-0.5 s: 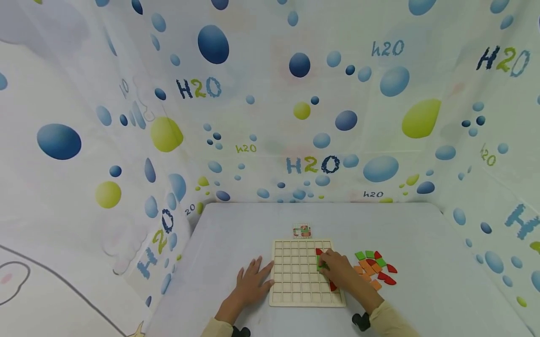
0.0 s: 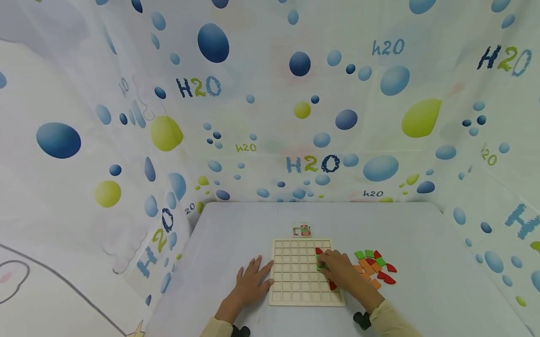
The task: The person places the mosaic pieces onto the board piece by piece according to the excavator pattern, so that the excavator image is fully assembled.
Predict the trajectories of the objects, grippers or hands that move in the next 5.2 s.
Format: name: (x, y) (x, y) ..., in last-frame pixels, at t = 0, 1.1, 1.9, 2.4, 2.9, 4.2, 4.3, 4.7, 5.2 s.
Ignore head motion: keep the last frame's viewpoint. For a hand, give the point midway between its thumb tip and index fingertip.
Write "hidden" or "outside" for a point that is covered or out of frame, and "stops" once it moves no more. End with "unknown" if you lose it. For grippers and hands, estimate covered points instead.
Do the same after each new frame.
green square tile: (359, 255) hidden (349, 251) (342, 260) (325, 274) stops
right hand: (313, 270) (348, 254) (342, 251) (335, 260) (317, 275) (317, 278) (321, 275) (348, 269) (338, 276)

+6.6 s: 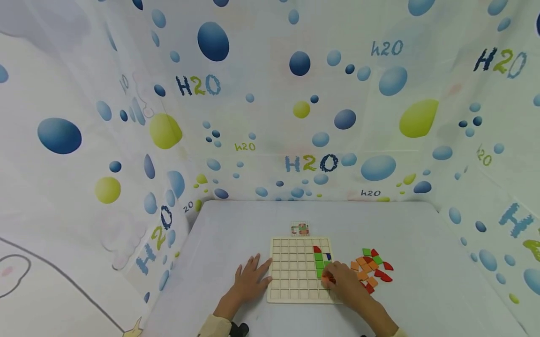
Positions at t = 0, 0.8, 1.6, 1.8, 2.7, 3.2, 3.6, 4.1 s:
green square tile: (366, 252) (366, 252) (366, 252) (366, 252) (360, 247) (354, 242) (344, 242) (316, 243)
right hand: (316, 280) (313, 287) (361, 253) (365, 253) (354, 247) (348, 243) (337, 242) (309, 243)

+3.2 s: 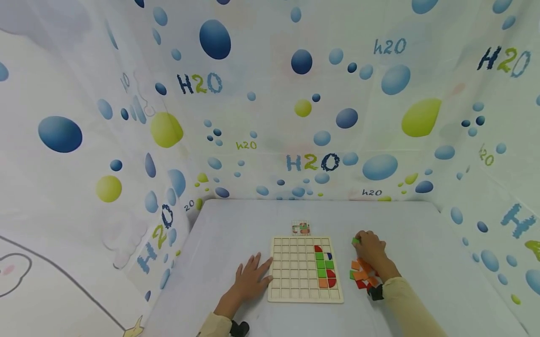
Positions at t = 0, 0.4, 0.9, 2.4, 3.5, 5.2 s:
green square tile: (355, 242) (345, 241) (317, 242) (310, 247) stops
right hand: (349, 242) (338, 241) (310, 242) (301, 251) (313, 247) unknown

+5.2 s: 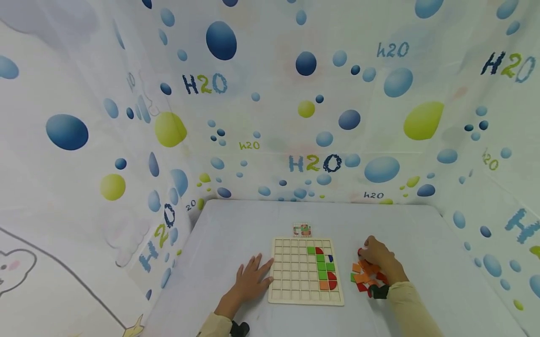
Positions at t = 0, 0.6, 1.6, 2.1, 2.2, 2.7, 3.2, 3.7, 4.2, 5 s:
red quarter-circle tile: hidden (358, 247) (335, 244) (313, 254) stops

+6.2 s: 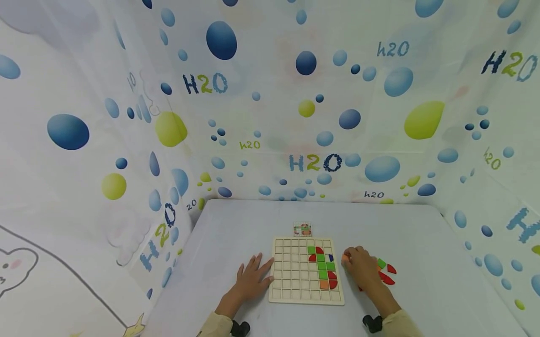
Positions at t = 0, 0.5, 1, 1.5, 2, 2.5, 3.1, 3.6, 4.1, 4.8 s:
orange square tile: (345, 258) (315, 266) stops
orange square tile: hidden (350, 262) (350, 262) (350, 262) (350, 262) (348, 261) (346, 259) (348, 256) (342, 254) (320, 263)
right hand: (337, 259) (308, 266) (304, 271) (304, 270) (304, 270) (320, 256) (339, 259) (339, 260) (333, 254) (312, 266)

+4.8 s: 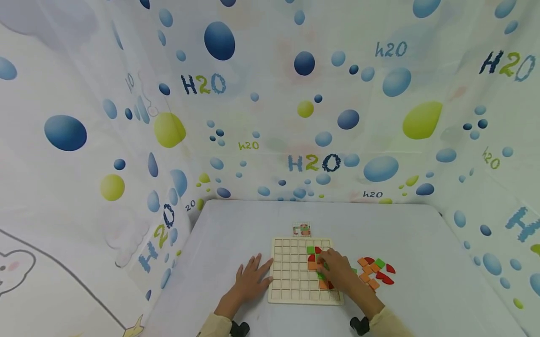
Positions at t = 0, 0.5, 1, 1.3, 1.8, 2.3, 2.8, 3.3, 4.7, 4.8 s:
orange square tile: (320, 263) (312, 273) stops
orange square tile: (363, 262) (363, 262) (363, 262) (363, 262) (363, 262) (363, 262) (357, 262) (350, 258) (314, 283) (314, 283)
right hand: (311, 267) (304, 278) (305, 277) (305, 276) (330, 266) (362, 264) (351, 263) (343, 259) (306, 287) (306, 288)

